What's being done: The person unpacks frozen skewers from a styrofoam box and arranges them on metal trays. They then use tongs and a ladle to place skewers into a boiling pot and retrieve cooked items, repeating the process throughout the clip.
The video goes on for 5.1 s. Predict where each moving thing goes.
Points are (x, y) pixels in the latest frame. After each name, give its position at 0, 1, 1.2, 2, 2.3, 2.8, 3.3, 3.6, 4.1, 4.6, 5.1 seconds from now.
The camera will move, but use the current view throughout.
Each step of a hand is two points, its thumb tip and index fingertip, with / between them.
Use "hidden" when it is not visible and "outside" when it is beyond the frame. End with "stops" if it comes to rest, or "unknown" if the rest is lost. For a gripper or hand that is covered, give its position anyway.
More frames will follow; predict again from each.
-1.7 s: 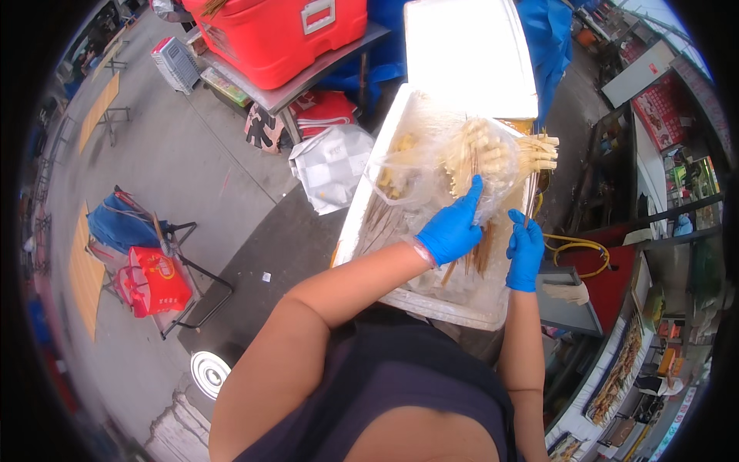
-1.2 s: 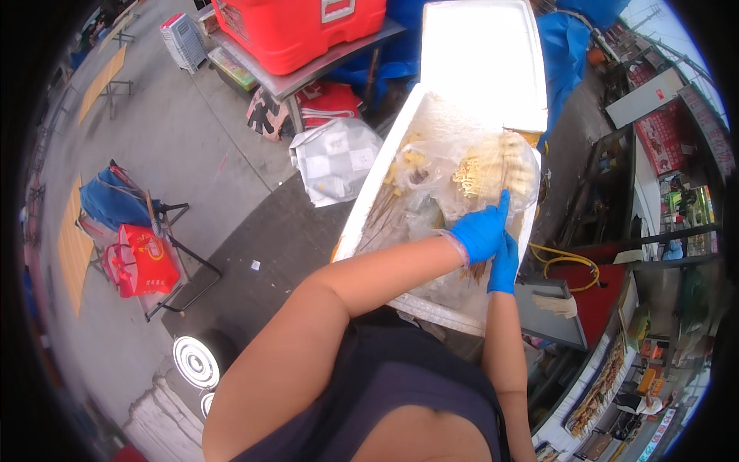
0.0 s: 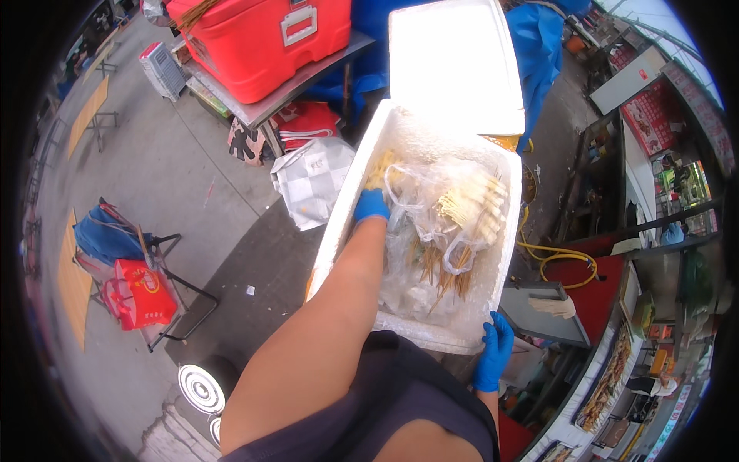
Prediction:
bag of yellow tofu skin skewers: (380, 173) (392, 203) (392, 202) (406, 184) (412, 181) (406, 188) (394, 193) stops
wavy yellow tofu skin skewer: hidden hidden hidden hidden (416, 186) (439, 227) (475, 271) (482, 284) (475, 294) (453, 286) (490, 268)
bunch of pink sausage skewers: hidden hidden hidden hidden hidden hidden hidden (373, 189) (379, 186) (386, 155) (427, 121)
clear plastic bag: hidden hidden hidden hidden hidden hidden hidden hidden hidden (404, 161) (436, 160)
left hand: (385, 198)/(377, 192) (397, 191)/(395, 185) (396, 195)/(397, 187) (422, 174)/(420, 166) (416, 160)/(414, 156) (415, 165)/(406, 162) (375, 177)/(373, 183) (379, 193)/(370, 194) (383, 183)/(375, 199) (389, 175)/(382, 184) (410, 146)/(401, 160)
right hand: (489, 327)/(497, 315) (391, 223)/(397, 232) (391, 210)/(392, 220) (414, 192)/(424, 196) (423, 184)/(428, 193) (462, 263)/(458, 267) (492, 317)/(488, 312) (494, 333)/(489, 327) (484, 342)/(478, 336) (467, 338)/(461, 332) (470, 316)/(467, 310)

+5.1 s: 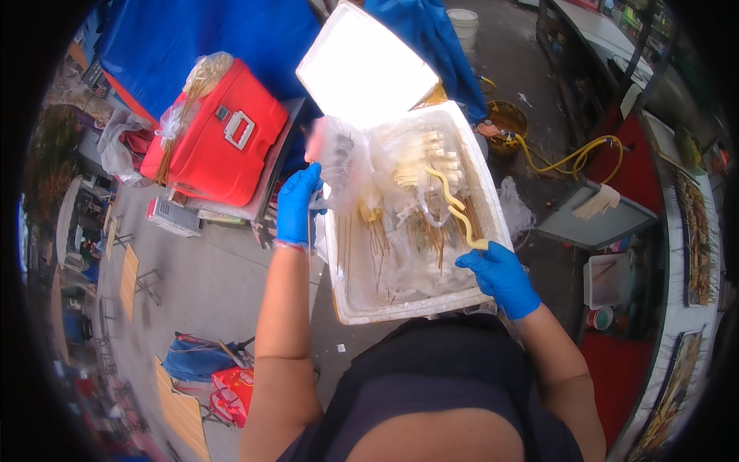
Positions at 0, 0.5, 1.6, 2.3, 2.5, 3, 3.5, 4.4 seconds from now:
wavy yellow tofu skin skewer: (455, 207) (408, 201) (451, 193) (421, 199) (433, 196) (427, 172) (436, 197) (675, 327)
bunch of pink sausage skewers: (315, 143) (346, 139) (420, 210) (405, 199) (415, 200) (380, 182) (395, 229) (656, 298)
clear plastic bag: (341, 162) (375, 167) (410, 188) (404, 187) (401, 191) (359, 186) (392, 236) (557, 187)
dark brown slab skewer: hidden hidden hidden hidden (406, 212) (383, 205) (395, 261) (643, 287)
left hand: (315, 167)/(318, 179) (343, 162)/(344, 178) (413, 206)/(418, 191) (396, 194)/(396, 198) (374, 176)/(383, 176) (306, 181)/(309, 178) (373, 196)/(374, 194) (554, 172)/(551, 165)
right hand: (463, 258)/(463, 255) (381, 238)/(385, 240) (448, 248)/(455, 241) (434, 242)/(441, 233) (440, 244)/(445, 236) (429, 224)/(431, 219) (464, 251)/(469, 243) (637, 365)/(642, 363)

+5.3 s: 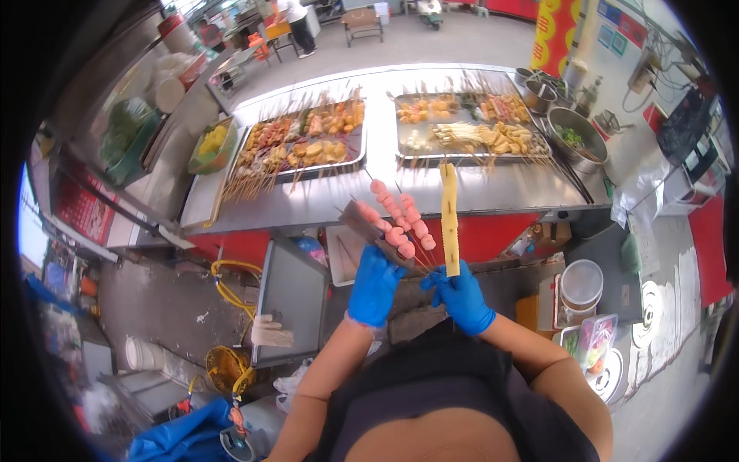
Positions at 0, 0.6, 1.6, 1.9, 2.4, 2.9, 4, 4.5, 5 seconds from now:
wavy yellow tofu skin skewer: (450, 219) (558, 172) (590, 150) (592, 148) hidden hidden hidden hidden hidden
bunch of pink sausage skewers: (400, 219) (542, 151) (592, 148) hidden hidden hidden hidden hidden hidden
dark brown slab skewer: (367, 229) (528, 142) hidden hidden hidden hidden hidden hidden hidden
long dark chopsticks: (570, 178) (570, 178) (570, 178) (570, 178) (570, 178) (575, 169) (551, 171) (555, 165) (546, 169)
left hand: (392, 259)/(384, 233) (555, 164)/(553, 158) (544, 140)/(541, 145) (519, 148)/(516, 151) (564, 134)/(566, 136) (528, 113)/(527, 126) (454, 90)/(448, 87) (460, 96)/(449, 91) (460, 89)/(461, 89)
right hand: (440, 279)/(440, 272) (552, 209)/(554, 204) (604, 170)/(606, 172) (604, 160)/(611, 155) (557, 166)/(551, 137) (588, 166)/(589, 150) (576, 193)/(573, 176) (570, 180)/(572, 162) (564, 178)/(565, 158)

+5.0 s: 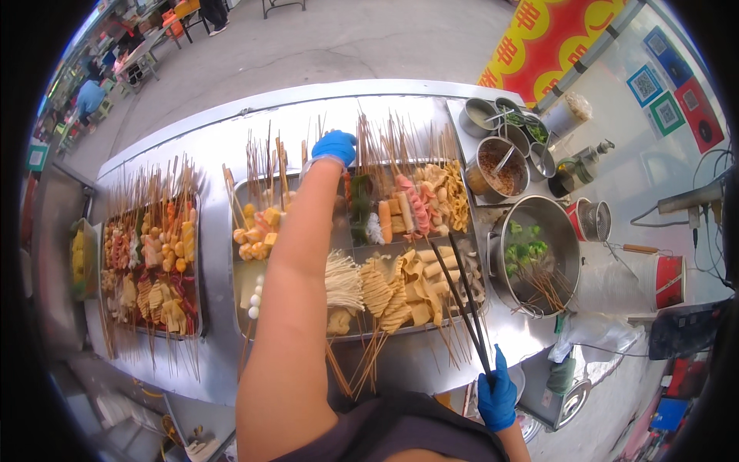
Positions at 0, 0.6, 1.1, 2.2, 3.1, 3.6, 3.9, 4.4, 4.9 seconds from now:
long dark chopsticks: (470, 318) (464, 318) (458, 309) (441, 310) (398, 289) (427, 252) (430, 251) (439, 299) (405, 291)
orange meat skewer: (348, 187) (342, 187) (340, 191) (295, 200) (328, 192) (337, 195) (338, 187) stops
left hand: (348, 147)/(353, 142) (343, 152)/(337, 144) (334, 142)/(337, 142) (267, 121)/(279, 123) (329, 128)/(330, 135) (346, 144)/(344, 149) (340, 154)/(329, 145) (354, 152)/(338, 145) (345, 165)/(339, 162)
right hand: (484, 379)/(500, 349) (479, 383)/(494, 353) (473, 379)/(487, 348) (412, 309)/(406, 298) (370, 267)/(359, 254) (388, 242)/(378, 233) (402, 245)/(392, 233) (423, 297)/(418, 282) (399, 304)/(391, 288)

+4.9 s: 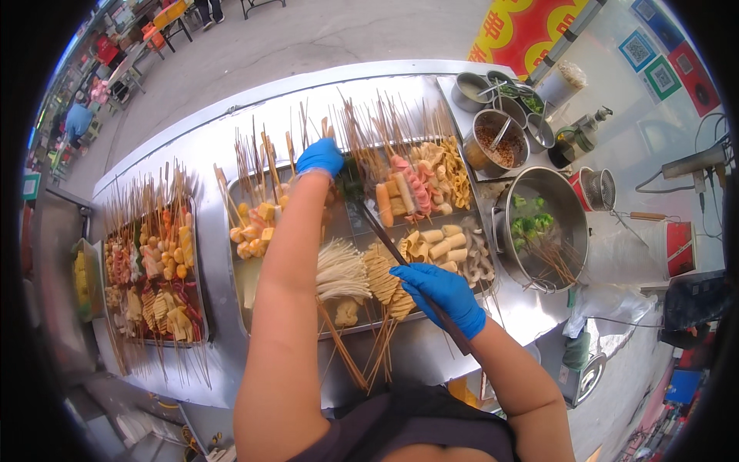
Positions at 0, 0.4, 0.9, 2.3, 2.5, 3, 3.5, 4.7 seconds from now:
long dark chopsticks: (412, 275) (444, 262) (442, 232) (496, 267) (498, 275) (500, 291) (503, 294) (595, 326)
white konjac knot skewers: (371, 213) (371, 213) (371, 213) (357, 205) stops
left hand: (339, 152)/(333, 149) (342, 147)/(337, 136) (336, 156)/(339, 151) (331, 126)/(337, 138) (337, 129)/(327, 135) (354, 132)/(343, 135) (330, 115)/(336, 118) (345, 305)/(346, 278)
right hand: (406, 288)/(396, 272) (434, 258)/(428, 247) (441, 224)/(429, 217) (541, 272)/(519, 268) (540, 281)/(520, 278) (544, 302)/(523, 295) (546, 305)/(526, 299) (593, 305)/(595, 296)

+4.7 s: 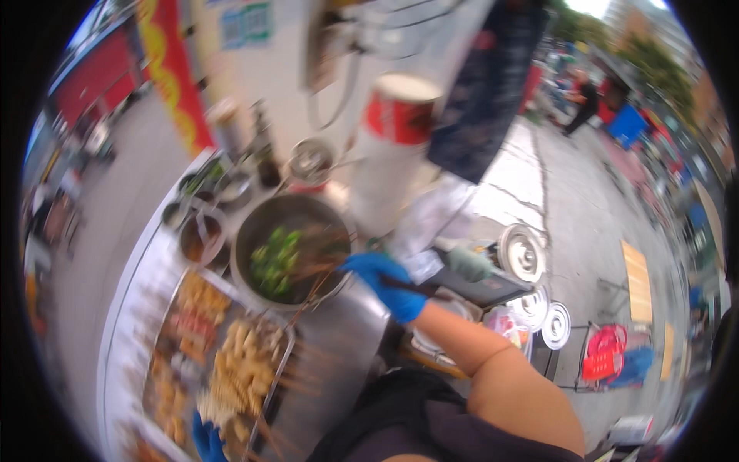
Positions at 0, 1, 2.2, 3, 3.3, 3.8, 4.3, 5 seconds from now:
long dark chopsticks: (387, 281) (400, 273) (387, 339) (300, 362) (301, 356) (288, 379) (282, 368) (311, 387)
bunch of ridged tofu skewers: (231, 387) (231, 387) (231, 387) (231, 387) (231, 387) (236, 388) (246, 380) (246, 388)
left hand: (209, 430)/(198, 415) (245, 350)/(250, 349) (263, 389)/(265, 379) (291, 411)/(274, 409) (287, 401)/(252, 406) (270, 424)/(270, 423) (272, 415)/(263, 414) (228, 436)/(237, 427)
right hand: (360, 271)/(351, 265) (392, 273)/(385, 269) (394, 354)/(378, 355) (289, 362)/(278, 362) (292, 360)/(284, 357) (283, 387)/(274, 387) (278, 372)/(269, 372) (309, 388)/(298, 390)

